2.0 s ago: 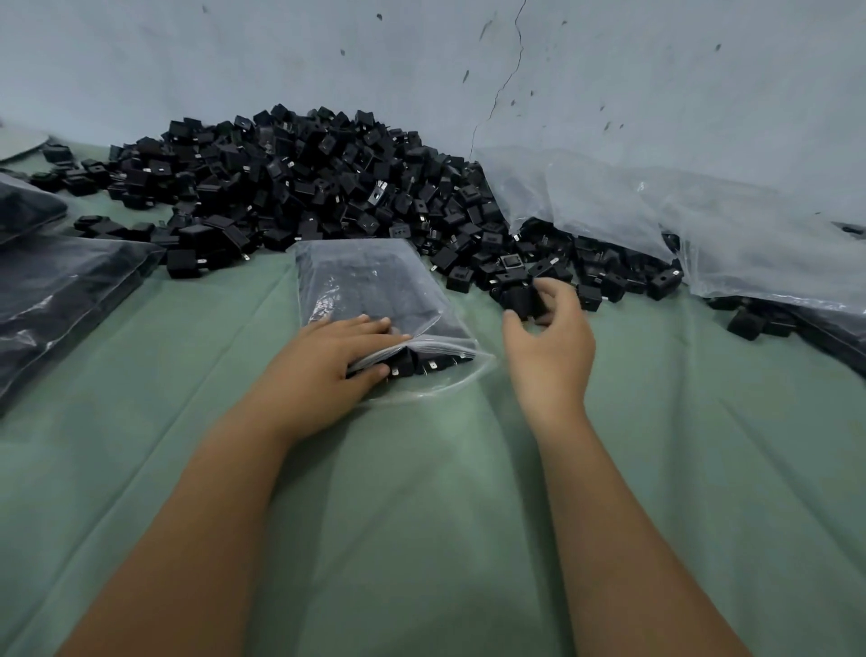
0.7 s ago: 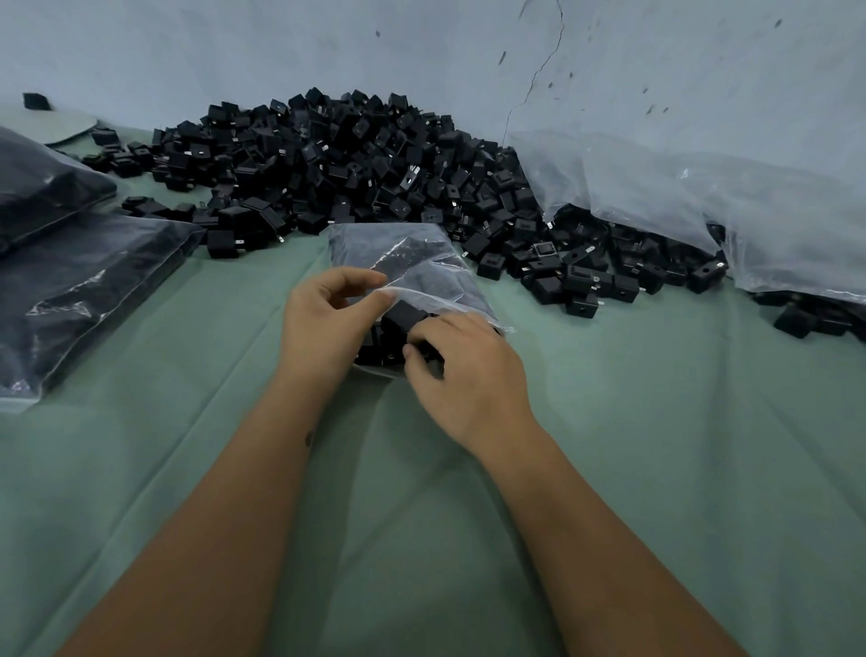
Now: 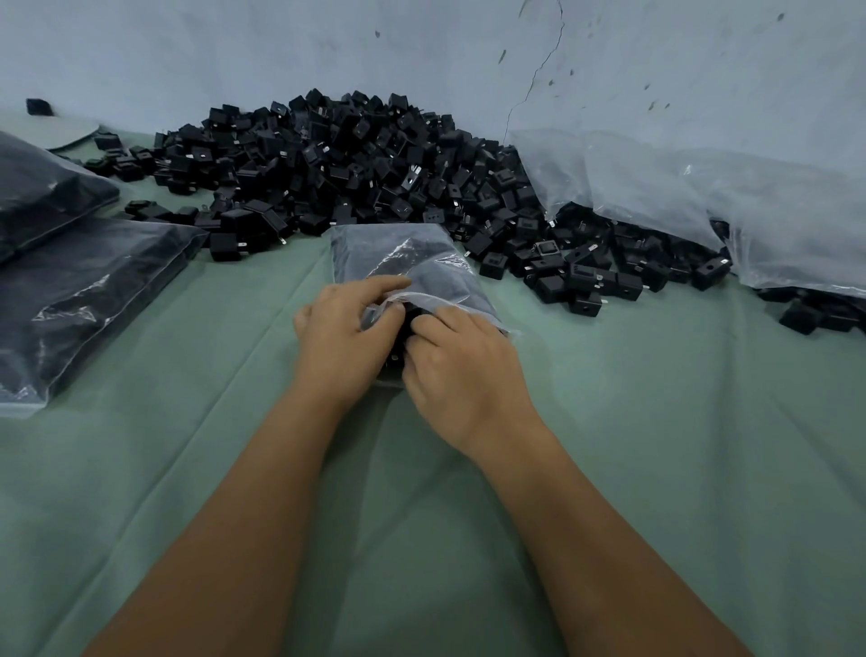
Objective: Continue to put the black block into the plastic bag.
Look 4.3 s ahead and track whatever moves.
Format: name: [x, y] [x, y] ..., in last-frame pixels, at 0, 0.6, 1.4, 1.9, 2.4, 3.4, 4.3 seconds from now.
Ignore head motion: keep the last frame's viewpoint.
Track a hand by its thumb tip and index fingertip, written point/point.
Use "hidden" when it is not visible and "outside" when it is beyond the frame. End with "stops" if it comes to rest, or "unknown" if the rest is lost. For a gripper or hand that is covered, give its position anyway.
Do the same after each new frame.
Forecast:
clear zip bag of black blocks: [410, 294] [409, 293] [411, 291] [404, 281] [399, 280] [411, 287] [408, 291]
black plug block: [409, 320] [427, 337] [417, 330] hidden hidden hidden hidden
black plug block: [586, 279] [586, 279] [586, 279] [586, 279] [586, 279] [586, 279] [515, 286]
left hand: [401, 300]/[418, 281] [403, 344]/[408, 313] [383, 307]/[377, 301] [388, 301]/[384, 316] [392, 306]/[378, 326] [382, 300]/[374, 316] [376, 299]/[362, 322]
right hand: [414, 356]/[417, 361] [431, 349]/[413, 345] [431, 337]/[425, 341] [373, 335]/[368, 348] [386, 277]/[377, 253] [566, 297]/[604, 244] [502, 279]/[521, 270]

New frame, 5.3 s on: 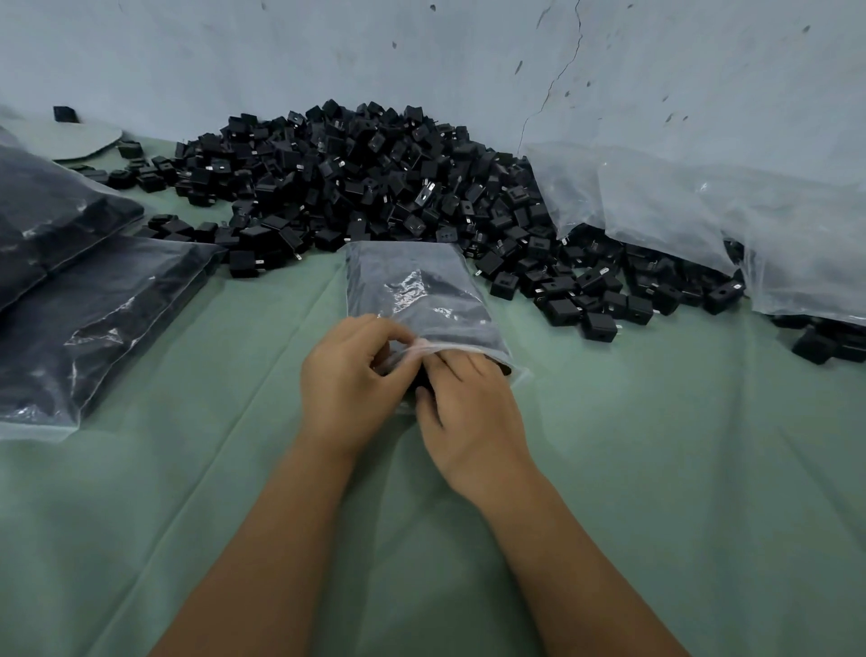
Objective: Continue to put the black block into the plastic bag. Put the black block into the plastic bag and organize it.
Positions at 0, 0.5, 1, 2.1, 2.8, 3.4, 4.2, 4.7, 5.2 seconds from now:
black plug block: [598, 326] [598, 326] [598, 326] [577, 336] [439, 359] [448, 365] [424, 359] hidden hidden
left hand: [416, 342]/[406, 343] [416, 339]/[406, 348] [411, 343]/[405, 345] [411, 332]/[399, 357] [416, 329]/[411, 341] [424, 354]/[421, 339] [413, 328]/[417, 329] [411, 330]/[412, 323] [402, 327]/[406, 333]
right hand: [418, 385]/[416, 360] [399, 352]/[408, 355] [405, 362]/[392, 340] [575, 345]/[591, 328] [434, 350]/[422, 334] [455, 364]/[446, 347] [423, 378]/[420, 343] [405, 350]/[411, 358] [416, 362]/[416, 366]

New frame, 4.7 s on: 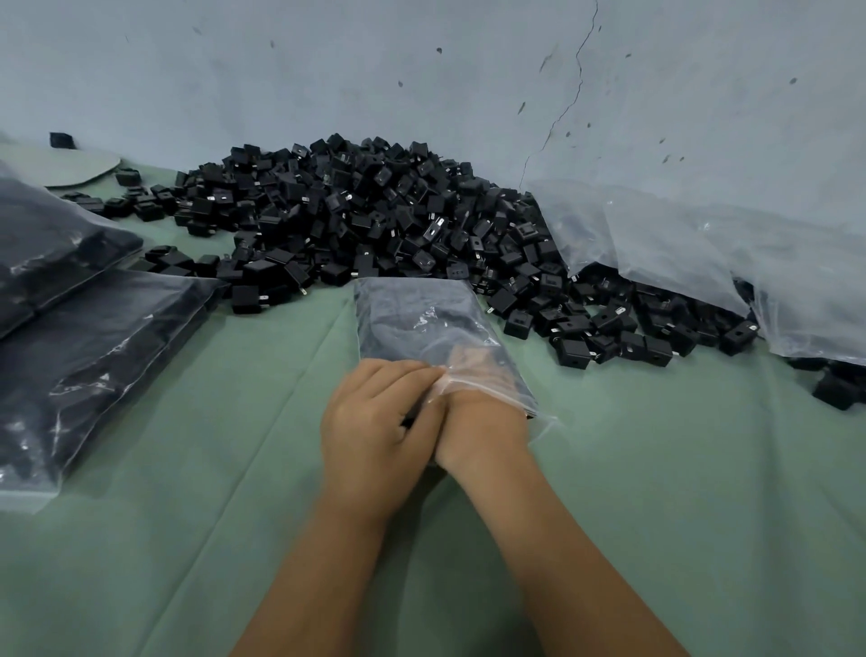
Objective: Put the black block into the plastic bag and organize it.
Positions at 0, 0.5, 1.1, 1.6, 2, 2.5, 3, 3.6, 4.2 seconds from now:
clear zip bag of black blocks: [433, 347] [432, 346] [446, 367] [442, 370] [436, 363] [442, 368] stops
black plug block: [572, 354] [572, 354] [558, 362] [576, 375] [496, 411] [463, 427] [470, 422] [465, 428] [461, 416]
left hand: [436, 380]/[435, 371] [426, 377]/[428, 381] [428, 368]/[433, 379] [433, 373]/[442, 378] [432, 399]/[434, 393] [429, 383]/[435, 369] [459, 428]/[461, 379] [434, 395]/[446, 381] [441, 387]/[440, 377]
right hand: [422, 396]/[429, 405] [434, 409]/[432, 412] [555, 373]/[561, 341] [579, 372]/[583, 374] [528, 381]/[529, 437] [492, 404]/[475, 446] [497, 406]/[481, 444] [466, 428]/[466, 420] [463, 458]/[464, 449]

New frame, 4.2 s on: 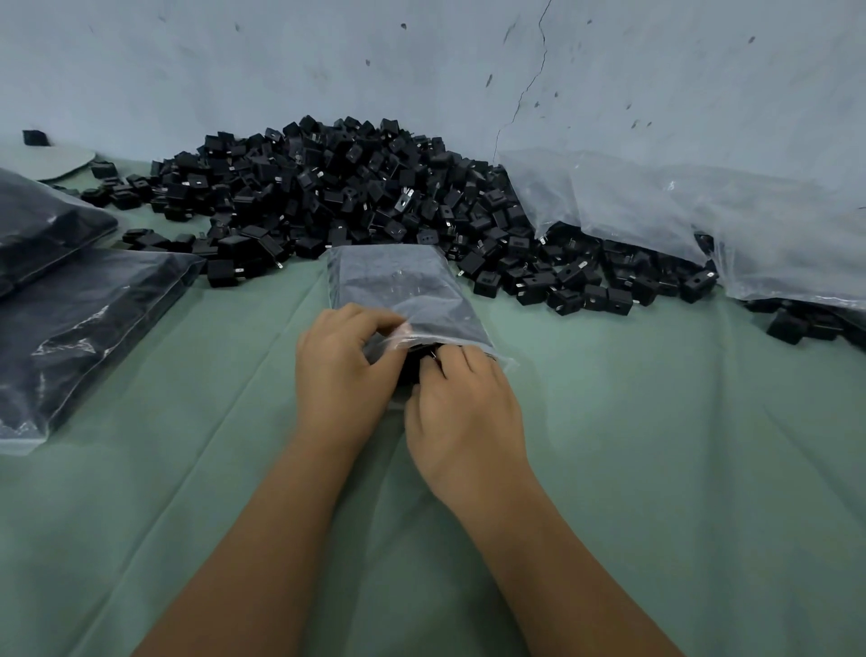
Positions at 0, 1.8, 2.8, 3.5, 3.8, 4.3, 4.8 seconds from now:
black plug block: [564, 301] [564, 301] [546, 322] [396, 358] [401, 352] hidden hidden
left hand: [403, 331]/[402, 322] [391, 330]/[399, 313] [391, 328]/[397, 339] [382, 325]/[386, 317] [385, 320]/[385, 317] [259, 287]/[294, 267] [311, 277]/[324, 277]
right hand: [426, 395]/[428, 389] [395, 355]/[391, 344] [534, 323]/[537, 290] [394, 377]/[403, 352] [385, 391]/[370, 365] [362, 360]/[349, 326] [360, 319]/[357, 306]

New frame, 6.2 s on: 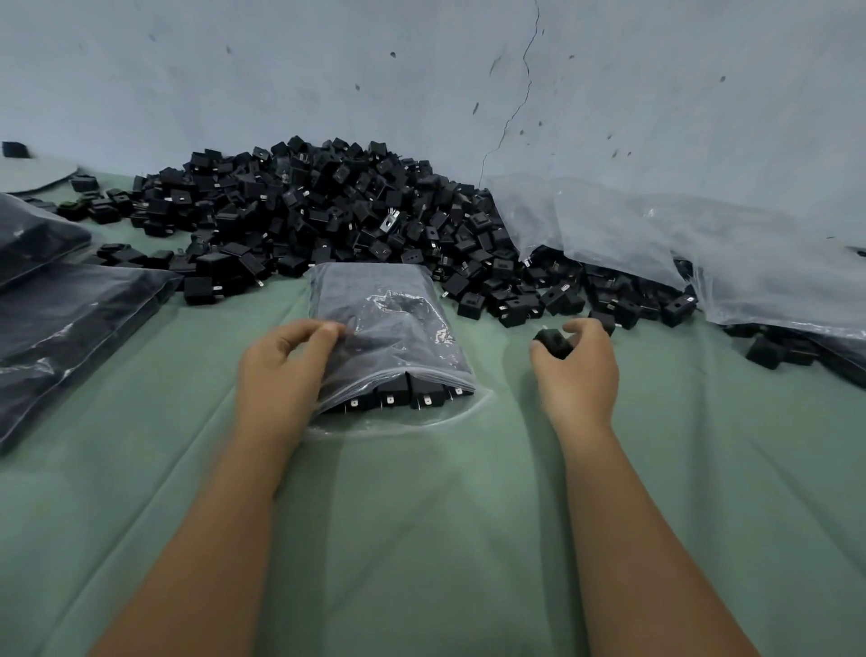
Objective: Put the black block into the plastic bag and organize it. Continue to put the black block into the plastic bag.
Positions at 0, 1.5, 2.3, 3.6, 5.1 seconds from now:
black plug block: [552, 344] [386, 388] [395, 373] hidden hidden
left hand: [332, 329]/[349, 327] [380, 350]/[386, 354] [372, 357]/[374, 349] [376, 339]/[372, 346] [372, 343]/[380, 338]
right hand: [540, 338]/[560, 324] [380, 399]/[373, 365] [367, 392]/[361, 373] [478, 309]/[459, 301] [382, 419]/[388, 365]

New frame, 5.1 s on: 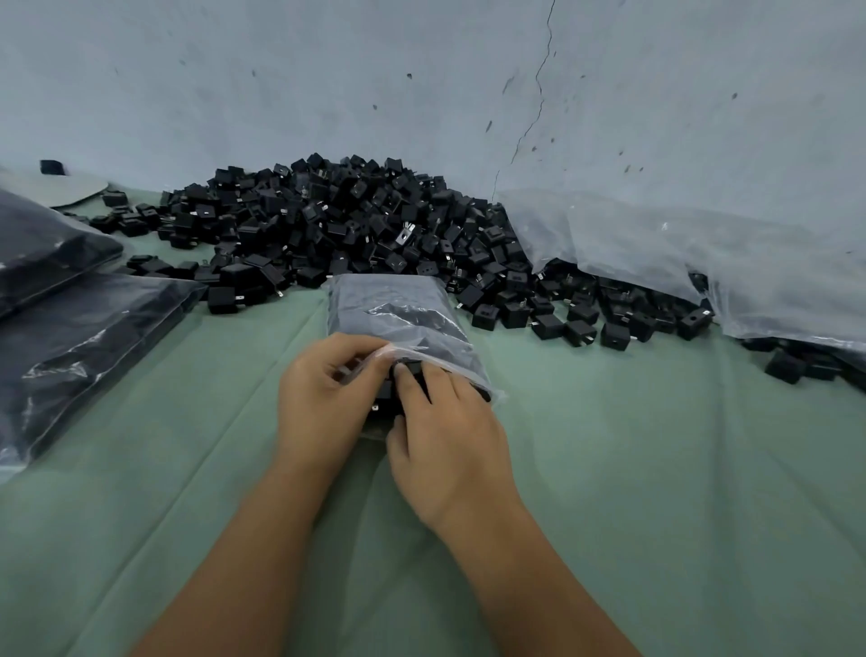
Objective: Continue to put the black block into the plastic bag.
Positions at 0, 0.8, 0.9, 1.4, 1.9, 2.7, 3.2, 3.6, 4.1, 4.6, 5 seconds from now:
left hand: [390, 352]/[399, 346] [391, 363]/[396, 365] [391, 362]/[397, 359] [396, 362]/[399, 361] [391, 365]/[396, 361] [382, 432]/[400, 401] [310, 423]/[344, 409] [362, 430]/[376, 418] [362, 427]/[373, 418] [360, 421]/[375, 411] [363, 414]/[368, 406]
right hand: [399, 427]/[405, 374] [398, 392]/[393, 381] [396, 387]/[392, 387] [401, 372]/[392, 367] [391, 387]/[388, 380] [518, 418]/[492, 379] [495, 402]/[487, 388] [492, 406]/[495, 409] [503, 414]/[494, 414] [510, 417]/[497, 412] [494, 415]/[498, 419]

